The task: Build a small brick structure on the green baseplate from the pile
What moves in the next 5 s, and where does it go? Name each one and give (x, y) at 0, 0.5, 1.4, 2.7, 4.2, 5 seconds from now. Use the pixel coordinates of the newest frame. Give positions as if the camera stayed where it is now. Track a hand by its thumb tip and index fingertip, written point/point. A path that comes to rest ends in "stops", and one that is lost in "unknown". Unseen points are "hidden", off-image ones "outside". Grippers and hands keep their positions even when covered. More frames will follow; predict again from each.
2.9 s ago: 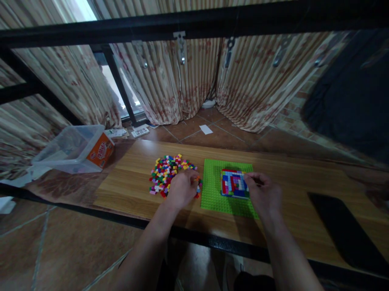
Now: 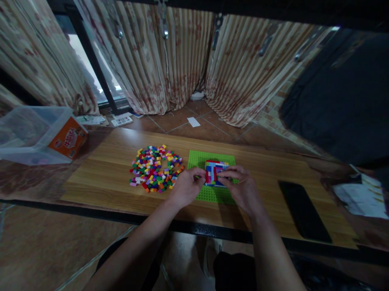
left hand: (203, 179)/(209, 178) (203, 181)/(209, 178) (203, 182)/(210, 181) (177, 175)/(183, 175) (221, 178)/(222, 178) (221, 177)/(222, 174)
right hand: (219, 177)/(217, 176) (219, 176)/(219, 177) (220, 174)/(221, 175) (225, 169)/(223, 172) (231, 169)/(228, 173) (225, 175)/(223, 175)

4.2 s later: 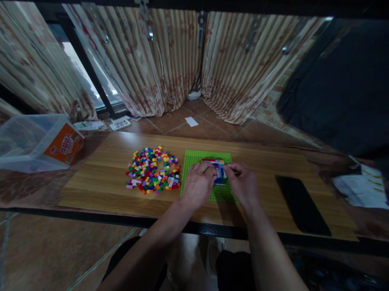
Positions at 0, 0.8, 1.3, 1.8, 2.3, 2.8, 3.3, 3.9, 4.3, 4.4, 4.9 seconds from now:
left hand: (216, 176)/(217, 177) (216, 175)/(217, 173) (215, 176)/(220, 174) (213, 176)/(221, 172) (212, 177)/(220, 164) (211, 177)/(217, 174) (211, 176)/(216, 176) (211, 178)/(217, 169) (203, 174)/(210, 164) stops
right hand: (226, 167)/(223, 171) (220, 173)/(218, 173) (220, 173)/(218, 173) (217, 172)/(217, 173) stops

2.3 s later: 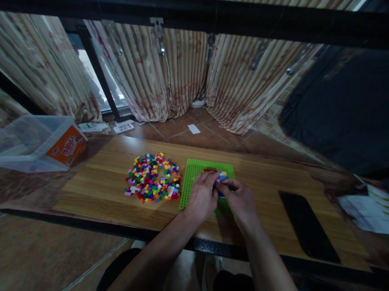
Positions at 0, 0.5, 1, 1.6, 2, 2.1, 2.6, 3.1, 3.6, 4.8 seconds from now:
left hand: (214, 188)/(223, 176) (213, 188)/(219, 186) (213, 188)/(218, 188) (213, 190)/(220, 181) (205, 185)/(213, 175) (204, 184)/(212, 174) (202, 185)/(211, 174) (177, 167)/(179, 158) (165, 165)/(165, 157) (163, 171)/(168, 166)
right hand: (219, 183)/(219, 185) (219, 184)/(217, 184) (218, 184)/(217, 185) (218, 184)/(218, 185) (218, 185)/(218, 184) (218, 185)/(218, 185) (217, 185)/(218, 184) (216, 182)/(213, 184) (176, 197)/(177, 191) (170, 193)/(170, 185)

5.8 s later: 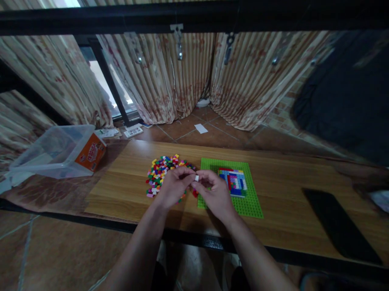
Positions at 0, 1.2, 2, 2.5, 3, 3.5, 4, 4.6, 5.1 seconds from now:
small white brick: (197, 178) (252, 186) (242, 189) (239, 189) (240, 190) (239, 193) (244, 196) (253, 186) (245, 190)
small magenta brick: hidden (216, 183) (222, 186) hidden hidden hidden hidden (226, 184) (224, 186)
left hand: (197, 177)/(197, 177) (220, 184)/(218, 182) (224, 192)/(227, 188) (229, 202)/(244, 192) (226, 205)/(239, 190) (241, 197)/(236, 187) (244, 199)/(239, 187) (230, 188)/(230, 184) (228, 189)/(230, 187)
right hand: (193, 184)/(194, 177) (254, 186)/(255, 185) (241, 189)/(239, 189) (240, 187)/(239, 188) (239, 188)/(238, 189) (245, 189)/(240, 186) (241, 199)/(236, 195) (251, 187)/(250, 186) (241, 192)/(240, 189)

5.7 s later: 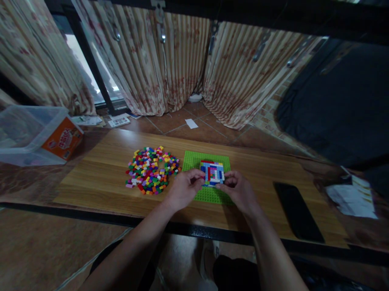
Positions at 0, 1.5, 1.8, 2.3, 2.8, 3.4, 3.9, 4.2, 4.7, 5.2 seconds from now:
small white brick: (218, 184) (221, 181) (221, 179) (220, 175) (220, 175) hidden hidden hidden hidden hidden
left hand: (205, 181)/(208, 180) (204, 182)/(208, 181) (203, 182)/(208, 180) (203, 182)/(208, 180) (202, 182)/(206, 180) (158, 163)/(160, 159) (145, 171)/(154, 166) (139, 163)/(144, 159) (145, 167)/(153, 161) (141, 160)/(146, 154)
right hand: (217, 184)/(223, 178) (221, 183)/(220, 180) (220, 182)/(219, 178) (225, 172)/(223, 173) (220, 173)/(220, 174) (222, 173)/(227, 171) (218, 169)/(222, 167) (217, 169)/(220, 168) stops

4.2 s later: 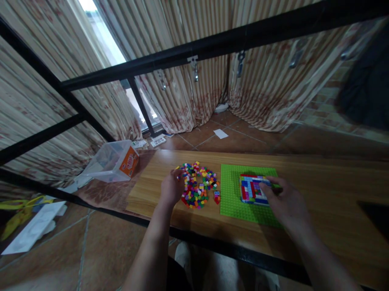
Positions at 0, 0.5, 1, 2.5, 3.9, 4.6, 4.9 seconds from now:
small yellow brick: hidden hidden hidden hidden (234, 182) (238, 185) (255, 181)
left hand: (181, 178)/(184, 174) (186, 181)/(192, 175) (182, 174)/(186, 169) (199, 164)/(199, 158) (237, 178)/(232, 177) (230, 184)/(229, 181) (207, 178)/(211, 182)
right hand: (262, 182)/(265, 180) (261, 183)/(263, 180) (261, 182)/(263, 179) (261, 181)/(264, 179) (236, 185)/(229, 180) (240, 186)/(236, 180) (256, 182)/(251, 180)

